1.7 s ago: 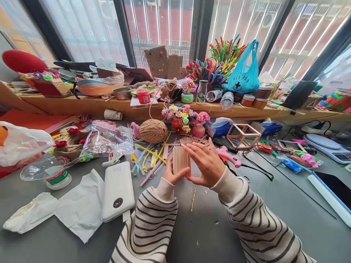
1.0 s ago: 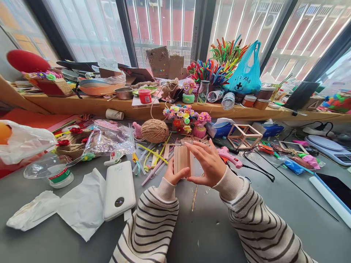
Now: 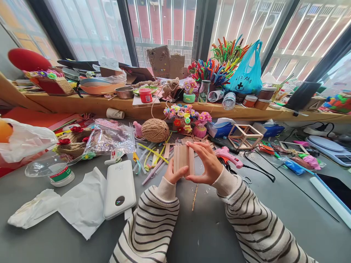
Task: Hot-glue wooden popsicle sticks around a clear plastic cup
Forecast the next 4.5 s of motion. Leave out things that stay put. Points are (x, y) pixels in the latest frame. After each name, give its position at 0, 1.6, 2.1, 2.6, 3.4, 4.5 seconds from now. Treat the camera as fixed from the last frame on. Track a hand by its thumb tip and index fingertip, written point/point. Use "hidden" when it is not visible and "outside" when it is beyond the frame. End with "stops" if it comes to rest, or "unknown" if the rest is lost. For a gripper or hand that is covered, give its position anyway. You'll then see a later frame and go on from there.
clear plastic cup covered with popsicle sticks: (183, 159) (183, 159) (183, 159) (182, 158) (189, 160) (193, 161)
left hand: (187, 166)/(180, 151) (188, 166)/(181, 151) (188, 166)/(180, 152) (189, 167)/(178, 152) (198, 175)/(182, 153) (203, 183)/(186, 154)
right hand: (187, 178)/(187, 144) (186, 179)/(189, 143) (187, 180)/(189, 142) (192, 161)/(194, 139) (187, 167)/(188, 150) (194, 157)/(196, 146)

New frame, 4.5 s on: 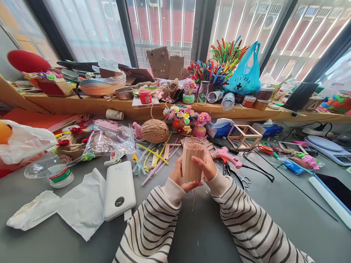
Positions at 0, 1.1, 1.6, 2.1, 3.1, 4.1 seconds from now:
clear plastic cup covered with popsicle sticks: (192, 161) (193, 162) (193, 162) (185, 155) (162, 149) (163, 149)
left hand: (202, 184)/(186, 155) (203, 185)/(185, 153) (203, 188)/(185, 154) (191, 171)/(181, 151) (164, 154)/(170, 152) (166, 154)/(171, 154)
right hand: (193, 157)/(195, 146) (191, 159)/(191, 150) (190, 160)/(191, 150) (203, 149)/(197, 139) (217, 149)/(218, 147) (226, 162)/(230, 161)

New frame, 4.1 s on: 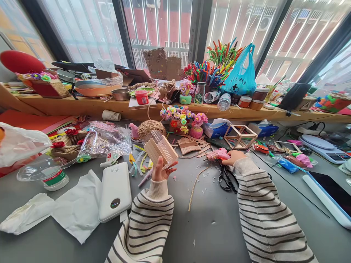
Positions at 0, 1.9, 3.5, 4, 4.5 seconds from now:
clear plastic cup covered with popsicle sticks: (160, 150) (162, 150) (172, 154) (177, 156) (182, 159)
pink hot glue gun: (220, 154) (225, 161) stops
wooden popsicle stick: hidden hidden (174, 156) (184, 164) (184, 164)
left hand: (162, 155)/(168, 154) (165, 156)/(169, 154) (181, 162)/(175, 151) unknown

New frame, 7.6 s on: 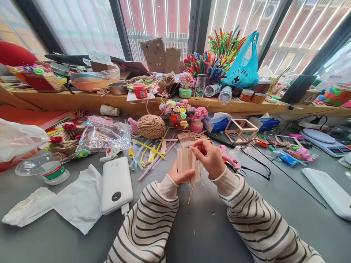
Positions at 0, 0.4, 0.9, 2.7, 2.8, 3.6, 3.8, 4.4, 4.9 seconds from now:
clear plastic cup covered with popsicle sticks: (188, 162) (182, 157) (173, 151) hidden (168, 151) (182, 158) stops
wooden popsicle stick: (194, 163) (190, 153) (192, 149) (206, 134) (217, 130) (188, 157) (186, 157) (183, 158) (183, 158)
left hand: (195, 170)/(196, 154) (190, 162)/(187, 150) (175, 155)/(174, 146) unknown
right hand: (192, 147)/(193, 148) (185, 162)/(188, 142) (190, 170)/(191, 133) (207, 128)/(207, 123) (216, 126)/(218, 117) (187, 149)/(185, 140) (185, 150)/(183, 142) (183, 180)/(181, 141) (184, 180)/(186, 136)

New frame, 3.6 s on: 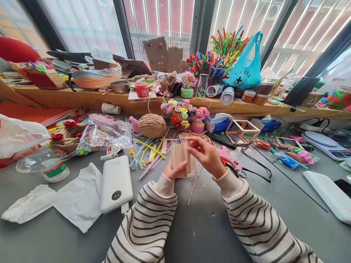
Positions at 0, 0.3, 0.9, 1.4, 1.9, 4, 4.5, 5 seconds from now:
pink hot glue gun: (226, 156) (226, 156) (226, 156) (226, 156) (226, 156) (219, 153) (223, 149) (227, 132)
wooden popsicle stick: (189, 157) (187, 158) (184, 158) (184, 158) (183, 159) (194, 168) (194, 170) (182, 160)
left hand: (187, 161)/(187, 150) (188, 163)/(186, 149) (187, 161)/(183, 148) (187, 162)/(184, 149) (187, 162)/(181, 147) (187, 176)/(193, 170) (187, 173)/(188, 177) (178, 159)/(177, 157)
right hand: (188, 149)/(186, 141) (186, 150)/(184, 143) (184, 180)/(182, 141) (184, 180)/(187, 136) (184, 183)/(187, 136) (219, 162)/(223, 161) (223, 156)/(225, 157) (226, 139)/(230, 139)

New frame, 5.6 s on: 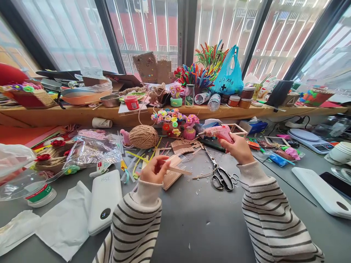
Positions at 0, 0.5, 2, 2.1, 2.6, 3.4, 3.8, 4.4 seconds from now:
pink hot glue gun: (219, 133) (219, 132) (209, 136) (209, 136) (211, 133) (197, 142) (195, 143) (192, 145)
wooden popsicle stick: (179, 171) (169, 163) (193, 156) (193, 156) (175, 153) (169, 164) (169, 168) (182, 193)
left hand: (172, 162)/(170, 159) (161, 161)/(158, 160) (186, 143)/(185, 143) (186, 143)/(185, 143) (167, 155)/(163, 154) (160, 169)/(159, 167) (162, 173)/(160, 170) (165, 180)/(165, 175)
right hand: (219, 140)/(223, 143) (217, 138)/(220, 143) (208, 144)/(211, 147) (208, 144)/(212, 147) (210, 140)/(214, 144) (195, 150)/(203, 147) (194, 150)/(201, 146) (192, 153)/(198, 149)

